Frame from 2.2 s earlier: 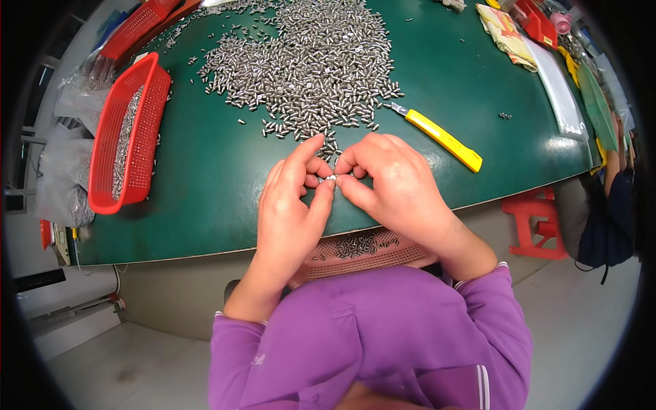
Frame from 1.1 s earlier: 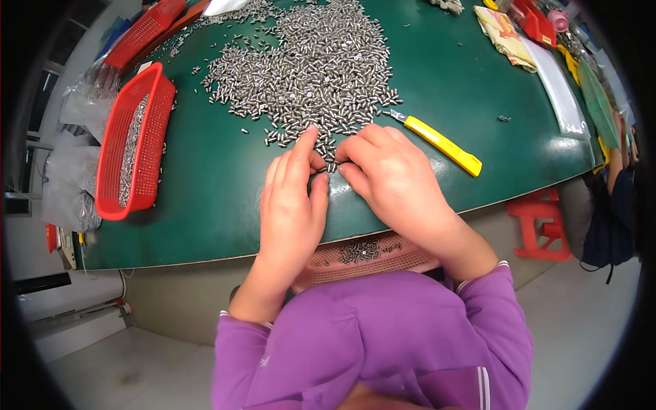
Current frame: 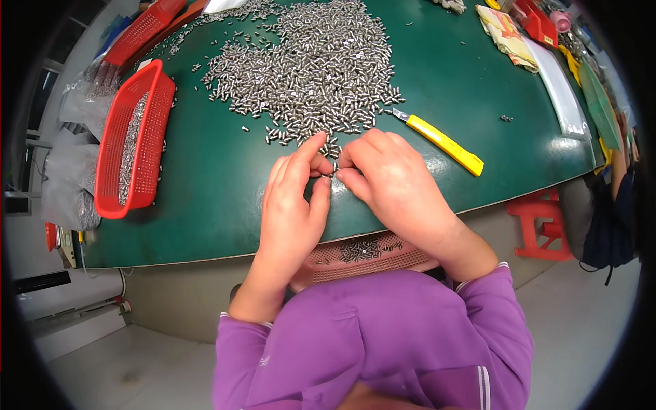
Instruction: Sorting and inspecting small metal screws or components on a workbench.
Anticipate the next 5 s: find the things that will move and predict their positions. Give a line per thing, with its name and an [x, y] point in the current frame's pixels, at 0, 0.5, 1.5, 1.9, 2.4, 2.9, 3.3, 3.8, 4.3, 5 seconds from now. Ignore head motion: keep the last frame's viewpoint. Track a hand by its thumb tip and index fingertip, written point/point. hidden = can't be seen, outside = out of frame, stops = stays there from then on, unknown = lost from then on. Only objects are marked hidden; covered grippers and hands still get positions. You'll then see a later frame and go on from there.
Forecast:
small bunch of metal pins: [333, 171] [334, 180] [329, 180] [329, 181] [334, 184] [331, 183] [334, 189] [336, 188] hidden hidden
left hand: [321, 179]/[324, 135] [322, 182]/[324, 134] [327, 190]/[309, 134] [325, 188]/[306, 133] [327, 193]/[310, 136] [325, 188]/[310, 136] [325, 192]/[314, 143] [319, 199]/[312, 140] [304, 193]/[282, 133] [327, 189]/[316, 130]
right hand: [347, 172]/[355, 165] [350, 186]/[353, 178] [352, 182]/[347, 174] [352, 181]/[343, 172] [349, 180]/[339, 173] [340, 183]/[338, 169] [341, 189]/[337, 170] [346, 195]/[337, 168] [347, 213]/[343, 200] [351, 179]/[349, 167]

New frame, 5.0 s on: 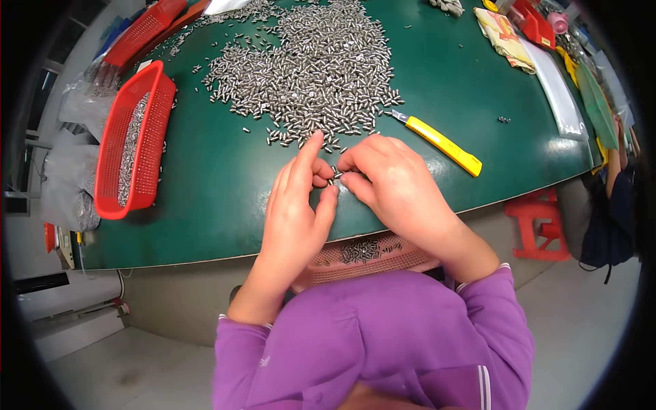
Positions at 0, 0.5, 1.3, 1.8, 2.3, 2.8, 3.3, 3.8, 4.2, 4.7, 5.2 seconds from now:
small bunch of metal pins: [334, 176] [335, 180] [334, 186] [338, 189] [338, 187] [333, 192] [335, 192] [336, 196] [333, 196] hidden hidden
left hand: [327, 190]/[317, 132] [326, 192]/[321, 135] [327, 193]/[327, 141] [323, 199]/[321, 138] [318, 188]/[311, 130] [320, 197]/[304, 142] [326, 194]/[316, 150] [326, 201]/[316, 150] [302, 204]/[278, 142] [311, 180]/[303, 134] [326, 193]/[324, 142]
right hand: [351, 180]/[349, 168] [356, 181]/[352, 173] [351, 193]/[357, 187] [356, 189]/[356, 179] [349, 193]/[352, 177] [350, 192]/[341, 181] [346, 194]/[345, 183] [347, 199]/[346, 186] [336, 206]/[331, 185] [359, 182]/[351, 157] [354, 184]/[351, 176]

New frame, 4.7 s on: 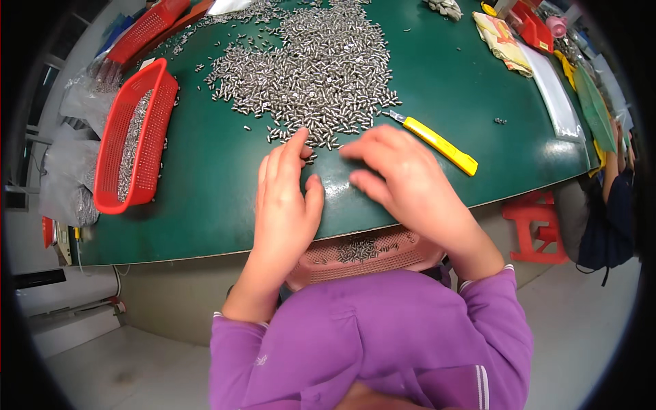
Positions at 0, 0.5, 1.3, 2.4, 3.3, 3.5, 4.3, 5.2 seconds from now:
left hand: [310, 178]/[303, 132] [324, 191]/[324, 140] [319, 193]/[318, 143] [317, 196]/[317, 151] [317, 189]/[311, 146] [318, 189]/[311, 145] [319, 200]/[319, 159] [317, 200]/[319, 158]
right hand: [357, 179]/[349, 155] [352, 182]/[349, 174] [350, 186]/[346, 176] [352, 190]/[355, 180] [347, 183]/[346, 173] [341, 189]/[339, 176] [336, 201]/[341, 188] [337, 199]/[337, 186]

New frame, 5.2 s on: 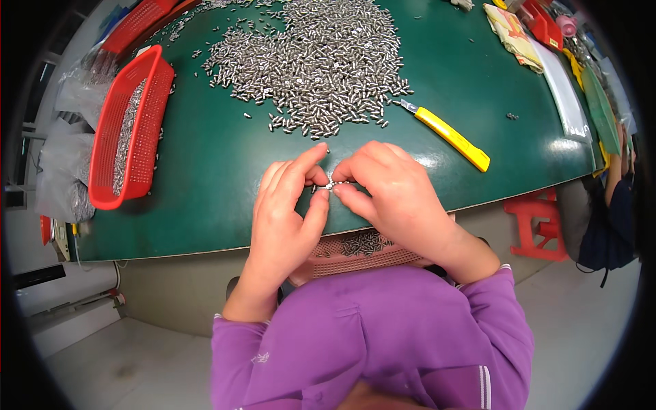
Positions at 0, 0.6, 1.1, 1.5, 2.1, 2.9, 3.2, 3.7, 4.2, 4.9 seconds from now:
small bunch of metal pins: hidden hidden hidden hidden [336, 149] [338, 168] [337, 171] [337, 175] stops
right hand: [343, 192]/[344, 179] [347, 193]/[347, 181] [340, 194]/[334, 174] [363, 221]/[356, 202] [354, 157]/[337, 132] [361, 175]/[358, 162] [357, 174]/[357, 165] [355, 181]/[345, 163] [355, 186]/[347, 170] [366, 183]/[365, 175]

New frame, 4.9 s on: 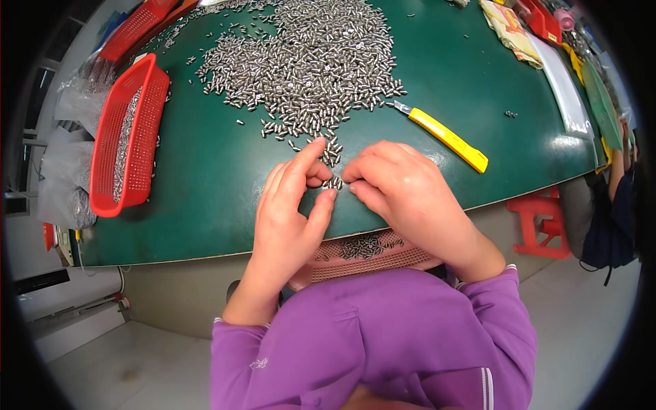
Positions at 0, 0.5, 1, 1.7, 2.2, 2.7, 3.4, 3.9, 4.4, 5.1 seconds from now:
left hand: [325, 192]/[324, 139] [326, 193]/[325, 138] [328, 196]/[322, 139] [311, 192]/[309, 133] [327, 192]/[321, 142] [325, 198]/[320, 143] [326, 195]/[321, 139] [319, 192]/[317, 139] [318, 190]/[310, 133] [315, 173]/[298, 124]
right hand: [359, 188]/[357, 179] [355, 192]/[341, 177] [348, 193]/[336, 167] [356, 180]/[343, 153] [348, 188]/[335, 154] [347, 194]/[332, 155] [346, 196]/[330, 147] [337, 197]/[331, 165] [336, 200]/[318, 174] [379, 137]/[362, 110]

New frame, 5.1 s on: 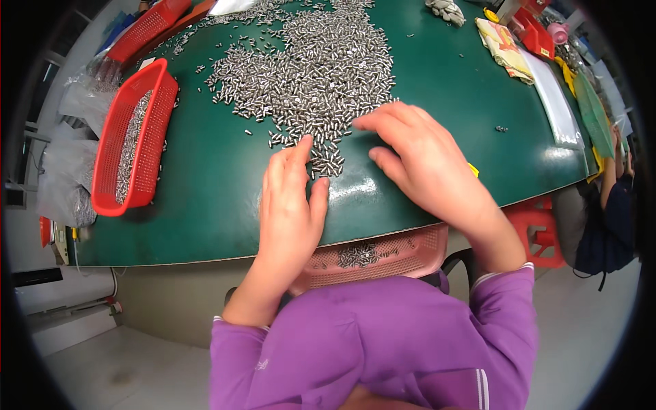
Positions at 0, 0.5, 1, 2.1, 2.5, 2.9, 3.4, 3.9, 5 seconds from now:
large pile of metal pins: [314, 74] [312, 72] [315, 86] [323, 98] stops
left hand: [318, 183]/[305, 136] [331, 188]/[314, 133] [325, 185]/[307, 132] [338, 206]/[333, 150] [334, 205]/[332, 152] [334, 208]/[332, 156] [329, 206]/[336, 159] [338, 216]/[322, 152] [329, 210]/[313, 147]
right hand: [381, 151]/[366, 125] [325, 90]/[313, 74] [336, 194]/[315, 151] [360, 201]/[359, 189] [359, 203]/[358, 193] [358, 205]/[363, 197] [363, 201]/[362, 195] [362, 208]/[357, 194] [353, 208]/[350, 199]

